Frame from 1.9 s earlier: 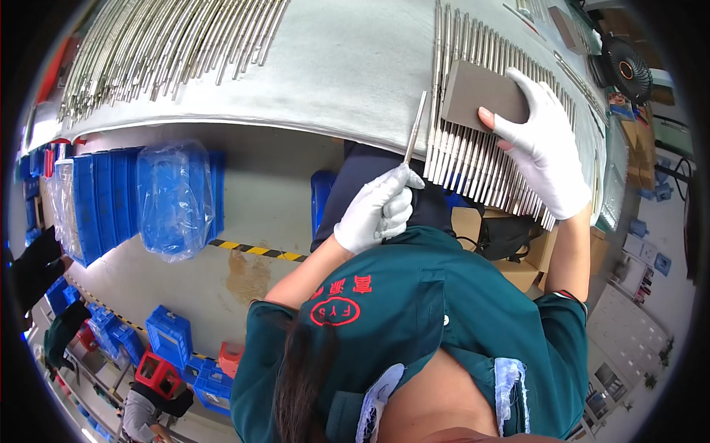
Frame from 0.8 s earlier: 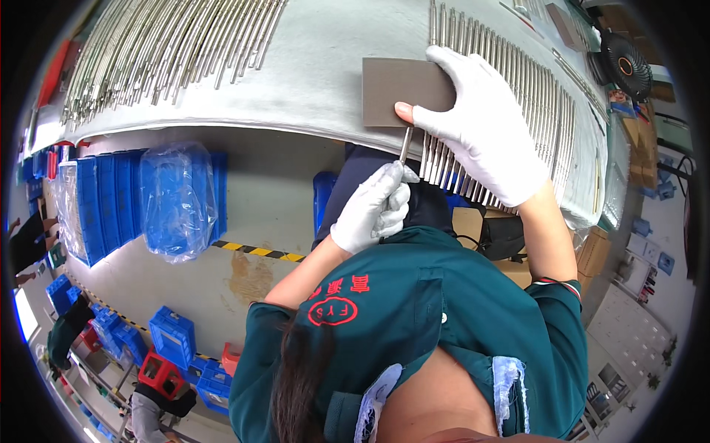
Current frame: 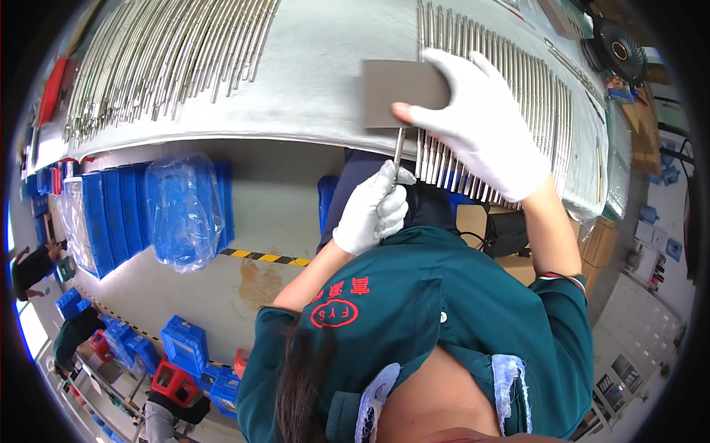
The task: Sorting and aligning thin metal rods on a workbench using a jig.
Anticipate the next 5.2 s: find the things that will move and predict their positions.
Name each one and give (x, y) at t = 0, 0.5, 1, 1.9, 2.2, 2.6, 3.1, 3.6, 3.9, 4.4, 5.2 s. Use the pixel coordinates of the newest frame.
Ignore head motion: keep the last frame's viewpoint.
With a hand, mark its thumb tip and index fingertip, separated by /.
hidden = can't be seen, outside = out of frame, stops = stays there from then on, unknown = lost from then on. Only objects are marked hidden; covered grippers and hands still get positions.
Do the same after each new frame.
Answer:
gray-brown sanding block: (407, 94) (585, 115) (589, 142) stops
thin metal rod: (397, 164) (392, 164) (373, 159) (324, 158) (282, 147) (329, 185) (391, 228) (374, 228) (370, 229) (361, 229) hidden
small bunch of metal rods: hidden hidden hidden hidden hidden hidden hidden hidden hidden (433, 120) (375, 170)
left hand: (386, 164)/(409, 183) (378, 165)/(399, 184) (359, 158)/(382, 176) (323, 144)/(338, 170) (301, 132)/(313, 149) (349, 184)/(349, 179) (395, 235)/(393, 222) (384, 233)/(377, 224) (379, 232)/(373, 223) (367, 231)/(370, 220) (386, 157)/(413, 140)
right hand: (441, 119)/(404, 103) (581, 141)/(599, 113) (592, 164)/(604, 144) (487, 204)/(474, 205) (489, 206)/(475, 206) (489, 237)/(469, 223) (423, 239)/(397, 219) (421, 174)/(405, 179) (415, 165)/(411, 174) (424, 187)/(406, 200) (411, 238)/(421, 271)

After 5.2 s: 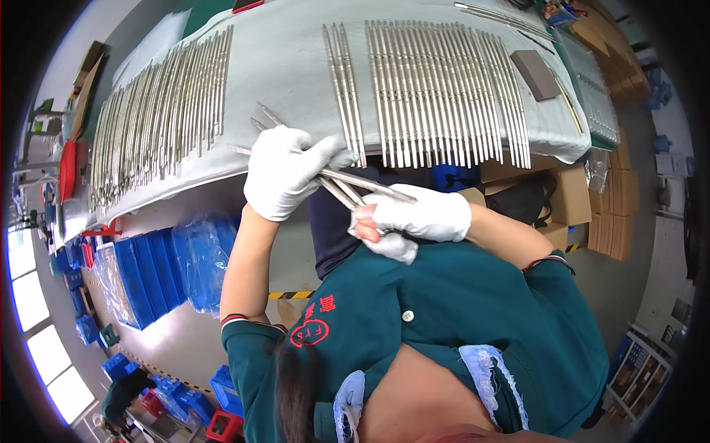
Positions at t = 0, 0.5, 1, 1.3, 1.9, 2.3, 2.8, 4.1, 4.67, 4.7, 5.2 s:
small bunch of metal rods: (314, 168) (187, 105) (212, 59) (209, 64) (236, 63) (222, 75) (222, 68) (295, 91) (312, 89) (311, 88) (285, 137)
row of metal rods: (435, 94) (435, 94) (435, 94) (435, 94) (435, 94) (435, 94) (435, 94) (461, 92) (464, 94) (462, 95) (454, 89)
left hand: (334, 159)/(343, 136) (159, 84)/(206, 84) (229, 21)/(234, 30) (230, 39)/(235, 60) (252, 50)/(265, 49) (246, 60)/(257, 57) (257, 62)/(270, 64) (308, 82)/(310, 99) (325, 72)/(331, 87) (325, 71)/(332, 85) (286, 121)/(304, 129)
right hand: (354, 213)/(380, 243) (409, 206)/(396, 218) (454, 179)/(439, 190) (441, 176)/(426, 188) (460, 161)/(442, 170) (455, 164)/(438, 174) (457, 172)/(440, 179) (541, 159)/(498, 156) (544, 162)/(504, 156) (541, 165)/(501, 159) (464, 177)/(449, 179)

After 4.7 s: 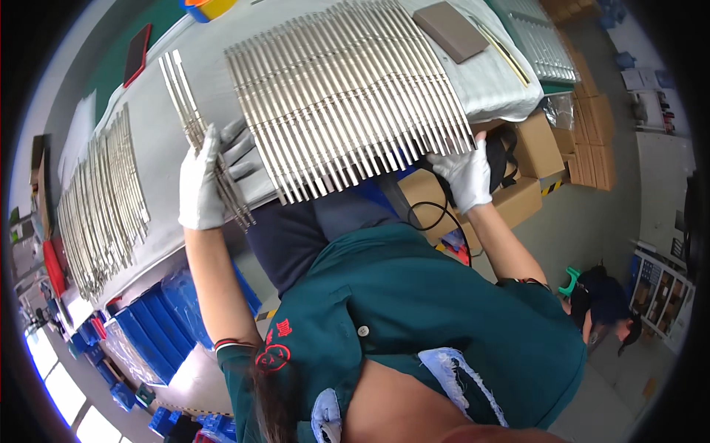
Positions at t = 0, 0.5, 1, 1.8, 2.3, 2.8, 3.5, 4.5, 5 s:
small bunch of metal rods: (204, 147) (198, 206) (242, 237) (294, 215) (299, 208) (285, 179) (182, 229) (164, 168) (133, 173)
row of metal rods: (348, 100) (349, 70) stops
left hand: (208, 127)/(226, 131) (190, 195)/(211, 192) (244, 233)/(265, 233) (313, 246)/(322, 233) (317, 240)/(330, 228) (310, 248)/(325, 241) (243, 272)/(264, 268) (157, 227)/(183, 226) (91, 211)/(119, 203)
right hand: (487, 130)/(441, 132) (389, 180)/(377, 183) (408, 145)/(407, 156) (276, 252)/(269, 253) (285, 244)/(285, 249) (257, 226)/(257, 226) (128, 104)/(108, 178) (186, 17)/(162, 50) (186, 127)/(212, 140)

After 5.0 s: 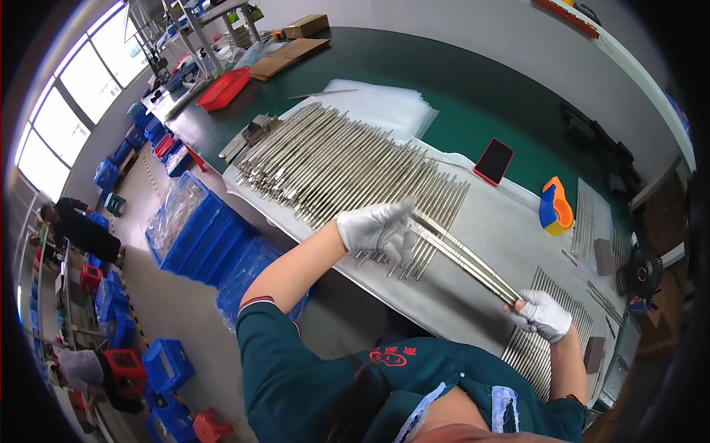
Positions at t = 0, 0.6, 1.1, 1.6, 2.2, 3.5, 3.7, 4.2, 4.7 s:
small bunch of metal rods: (460, 255) (444, 162) (326, 101) (312, 109) (317, 99) hidden hidden hidden hidden
thin metal rod: hidden hidden hidden hidden hidden hidden hidden (519, 328) (524, 358)
left hand: (413, 213)/(422, 241) (455, 157)/(464, 164) (333, 95)/(341, 91) (336, 107)/(332, 106) (359, 78)/(347, 68) (467, 380)/(459, 377) (469, 398)/(457, 400) (460, 382)/(459, 385) (500, 371)/(518, 359)
right hand: (516, 299)/(507, 312) (483, 263)/(479, 260) (479, 286)/(480, 288) (479, 288)/(482, 292) (478, 279)/(478, 282) (528, 415)/(520, 406) (476, 405)/(467, 400) (488, 368)/(479, 378) (501, 406)/(498, 410)

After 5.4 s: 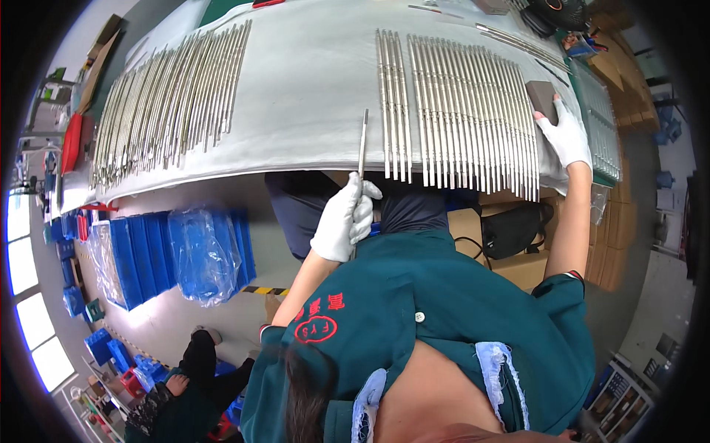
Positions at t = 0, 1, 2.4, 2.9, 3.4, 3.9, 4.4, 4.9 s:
gray-brown sanding block: (544, 103) (364, 106) (363, 113) (409, 104) (403, 106) (433, 103) (390, 111) (379, 114)
thin metal rod: (361, 183) (380, 176) (385, 177) stops
left hand: (352, 172)/(375, 196) (377, 179)/(391, 183) (379, 180)/(401, 181) (376, 179)/(393, 203) (380, 181)/(395, 199) (374, 175)/(404, 193) stops
right hand: (538, 112)/(559, 92) (390, 132)/(358, 111) (391, 133)/(356, 117) (440, 134)/(404, 114) (434, 131)/(396, 114) (458, 134)/(425, 113) (419, 137)/(385, 120) (406, 139)/(373, 123)

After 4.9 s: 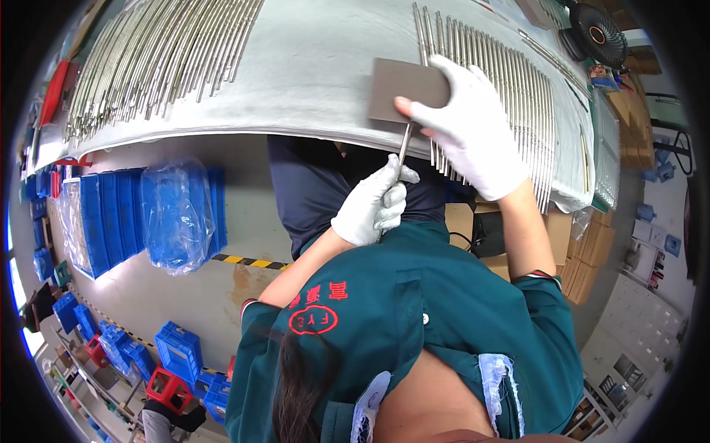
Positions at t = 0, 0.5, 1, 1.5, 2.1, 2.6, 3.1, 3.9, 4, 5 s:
gray-brown sanding block: (410, 92) (431, 95) (445, 94) (473, 99) (405, 90) (402, 91) (423, 94) (465, 101) (452, 99) (460, 105)
right hand: (434, 125)/(406, 100) (456, 128)/(429, 102) (465, 128)/(442, 103) (490, 138)/(470, 108) (428, 119)/(403, 96) (434, 120)/(409, 94) (444, 126)/(421, 100) (480, 136)/(466, 105) (465, 133)/(448, 103) (478, 142)/(459, 113)

